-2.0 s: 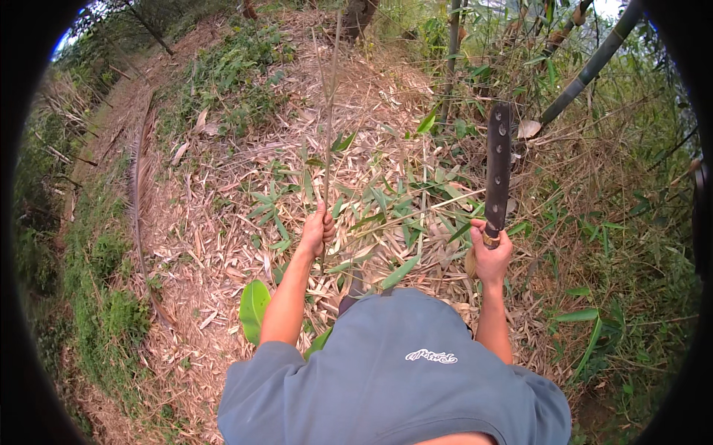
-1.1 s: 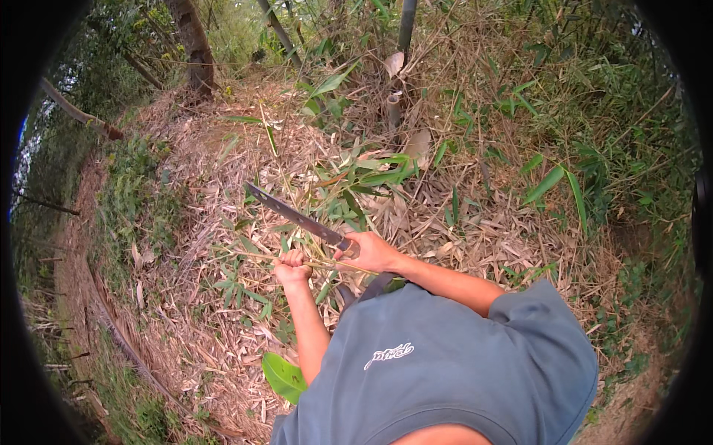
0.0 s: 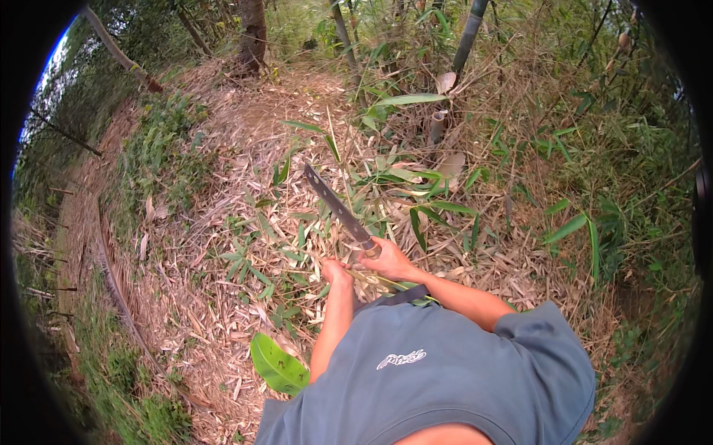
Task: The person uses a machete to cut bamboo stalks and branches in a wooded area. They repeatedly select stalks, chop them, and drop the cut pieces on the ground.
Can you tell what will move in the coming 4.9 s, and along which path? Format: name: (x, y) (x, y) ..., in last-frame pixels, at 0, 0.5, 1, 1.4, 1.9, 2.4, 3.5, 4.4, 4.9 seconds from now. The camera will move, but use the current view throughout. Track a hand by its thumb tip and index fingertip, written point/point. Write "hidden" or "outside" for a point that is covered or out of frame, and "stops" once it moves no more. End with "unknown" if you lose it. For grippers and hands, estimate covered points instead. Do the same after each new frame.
machete: (342, 211) (330, 222) (348, 214) (361, 207) (364, 197) (372, 190) (357, 207) (341, 228) (346, 224)
leafy bamboo branch: (359, 275) (354, 282) (356, 285) (353, 277) (336, 268) (338, 261) (340, 279) (353, 278) (357, 271)
left hand: (328, 258)/(332, 256) (325, 269)/(328, 267) (321, 266)/(327, 266) (316, 253)/(322, 254) (284, 244)/(294, 239) (298, 248)/(307, 238) (306, 245)/(313, 238) (326, 249)/(337, 254) (340, 246)/(347, 244)
right hand: (362, 260)/(363, 249) (357, 267)/(359, 254) (359, 256)/(367, 240) (363, 252)/(371, 242) (358, 247)/(364, 232) (366, 245)/(372, 227) (363, 267)/(351, 252) (363, 279)/(359, 268) (360, 260)/(358, 253)

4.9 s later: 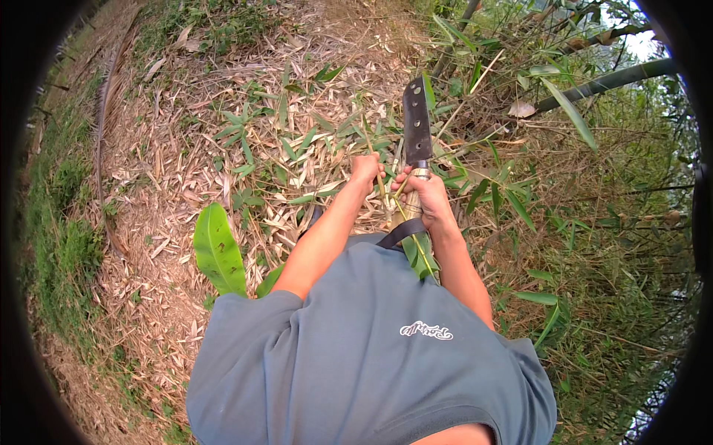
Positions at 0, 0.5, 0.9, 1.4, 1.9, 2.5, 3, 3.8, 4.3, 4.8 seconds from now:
machete: (418, 136) (388, 138) (340, 135) (327, 132) (270, 105) (220, 85) (162, 71) (112, 67) (95, 68) hidden
leafy bamboo branch: (381, 187) (350, 183) (207, 199) (114, 262) (92, 262) (66, 117) (55, 174) (51, 154) (44, 129) hidden
left hand: (376, 155)/(382, 157) (312, 134)/(320, 134) (171, 169)/(181, 172) (91, 263)/(98, 262) (90, 257)/(100, 260) (68, 117)/(70, 125) (56, 173)/(58, 180) (50, 155)/(52, 159) (45, 127)/(46, 132) (68, 77)/(68, 81)
right hand: (405, 177)/(406, 170) (387, 184)/(385, 171) (355, 175)/(355, 169) (331, 153)/(330, 156) (307, 164)/(314, 169) (214, 98)/(214, 100) (156, 84)/(156, 86) (103, 114)/(105, 115) (91, 73)/(95, 73) (104, 50)/(106, 51)

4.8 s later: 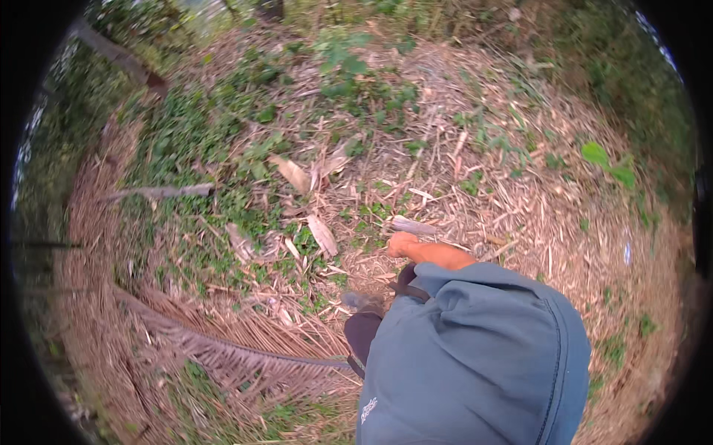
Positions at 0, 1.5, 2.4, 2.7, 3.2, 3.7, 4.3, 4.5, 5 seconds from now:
machete: hidden (632, 141) (653, 235) (654, 236) (655, 237) (656, 238) (642, 202) (647, 205) (661, 215)
leafy bamboo branch: hidden (610, 109) (647, 175) (644, 176) (650, 173) (662, 180) (656, 195) (653, 199) (655, 220)
left hand: (333, 415)/(345, 416) (612, 121)/(612, 129) (649, 163)/(649, 169) (646, 165)/(645, 170) (654, 160)/(651, 163) (664, 173)/(660, 177) (659, 204)/(659, 208) (658, 209)/(657, 213) (655, 221)/(653, 223)
right hand: (394, 249)/(397, 247) (631, 163)/(635, 152) (652, 240)/(650, 244) (633, 268)/(631, 269) (646, 258)/(645, 259) (657, 240)/(656, 241) (644, 205)/(644, 206) (649, 208)/(648, 211) (661, 221)/(660, 223)

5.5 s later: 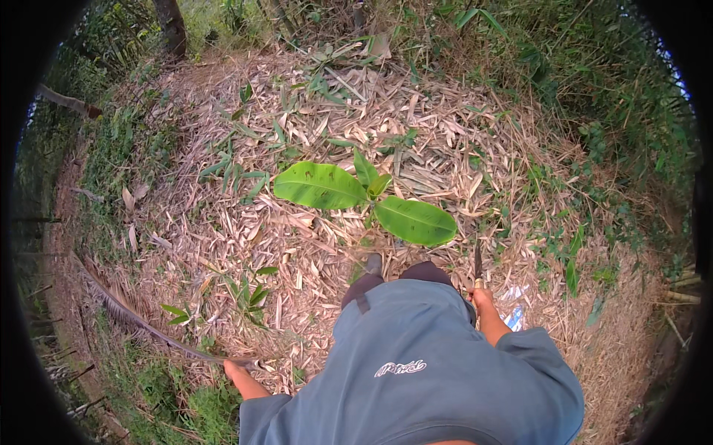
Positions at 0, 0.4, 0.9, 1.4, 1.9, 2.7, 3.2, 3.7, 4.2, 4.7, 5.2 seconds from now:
machete: (478, 265) (494, 274) (538, 263) (568, 253) (575, 203) (574, 133) (569, 120) (564, 109) (561, 102) (557, 94) (559, 104)
leafy bamboo branch: (223, 334) (247, 276) (247, 276) hidden hidden hidden hidden hidden hidden hidden hidden
left hand: (226, 355)/(233, 358) (343, 294)/(345, 295) (398, 220)/(399, 223) (482, 199)/(480, 202) (483, 152)/(482, 156) (485, 109)/(485, 113) (509, 120)/(509, 123) (506, 92)/(505, 95) (510, 125)/(509, 128) (499, 93)/(500, 96) (510, 121)/(506, 121)
right hand: (471, 288)/(471, 291) (487, 296)/(493, 301) (521, 303)/(520, 308) (558, 264)/(556, 267) (550, 240)/(549, 243) (575, 139)/(578, 145) (571, 126)/(571, 134) (570, 116)/(569, 123) (568, 109)/(569, 114) (565, 101)/(565, 105) (565, 110)/(564, 113)

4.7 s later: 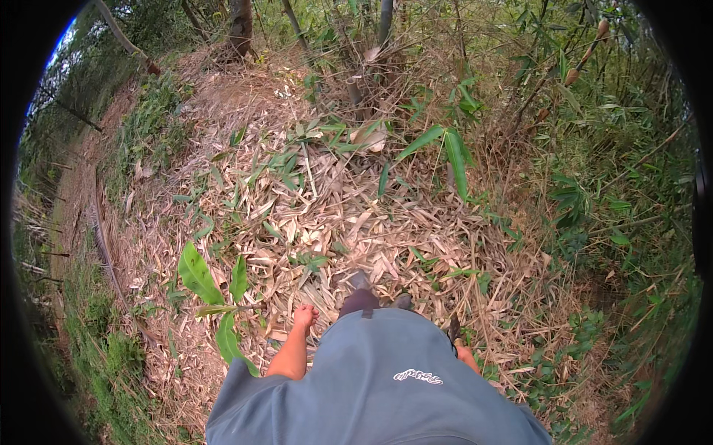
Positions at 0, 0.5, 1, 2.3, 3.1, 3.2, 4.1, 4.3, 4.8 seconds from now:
machete: (453, 329) (457, 338) (464, 346) (466, 340) (472, 333) (471, 333) (468, 338) stops
left hand: (313, 305)/(316, 307) (325, 335)/(325, 330) (335, 314)/(333, 312) (332, 291)/(334, 297) (331, 298)/(323, 302) (331, 295)/(323, 300) (330, 295)/(336, 289) stops

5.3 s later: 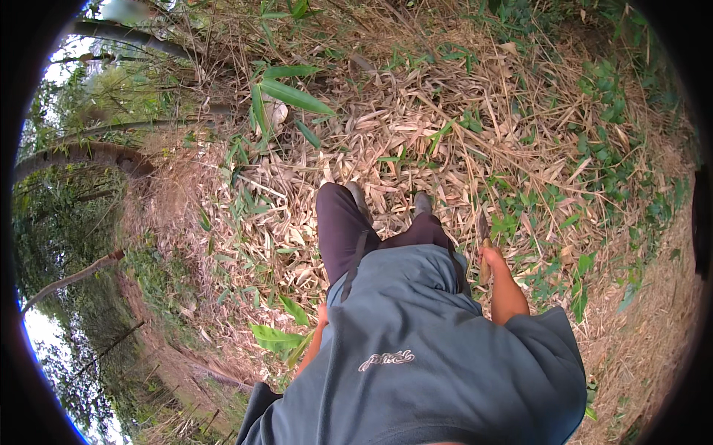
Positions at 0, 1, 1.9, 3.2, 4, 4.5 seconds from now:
machete: (483, 230) (396, 226) (207, 37) (232, 91) (280, 109) (199, 89)
long dry forked bamboo branch: hidden hidden hidden (220, 122) (191, 147) (180, 177)
left hand: (333, 301)/(332, 305) (238, 171)/(243, 178) (250, 239)/(255, 246) (212, 132)/(211, 133) (150, 290)/(148, 294) (155, 330)/(153, 332)
right hand: (479, 248)/(478, 250) (391, 243)/(398, 248) (216, 37)/(218, 35) (245, 96)/(243, 86) (276, 139)/(280, 137) (195, 123)/(199, 115)

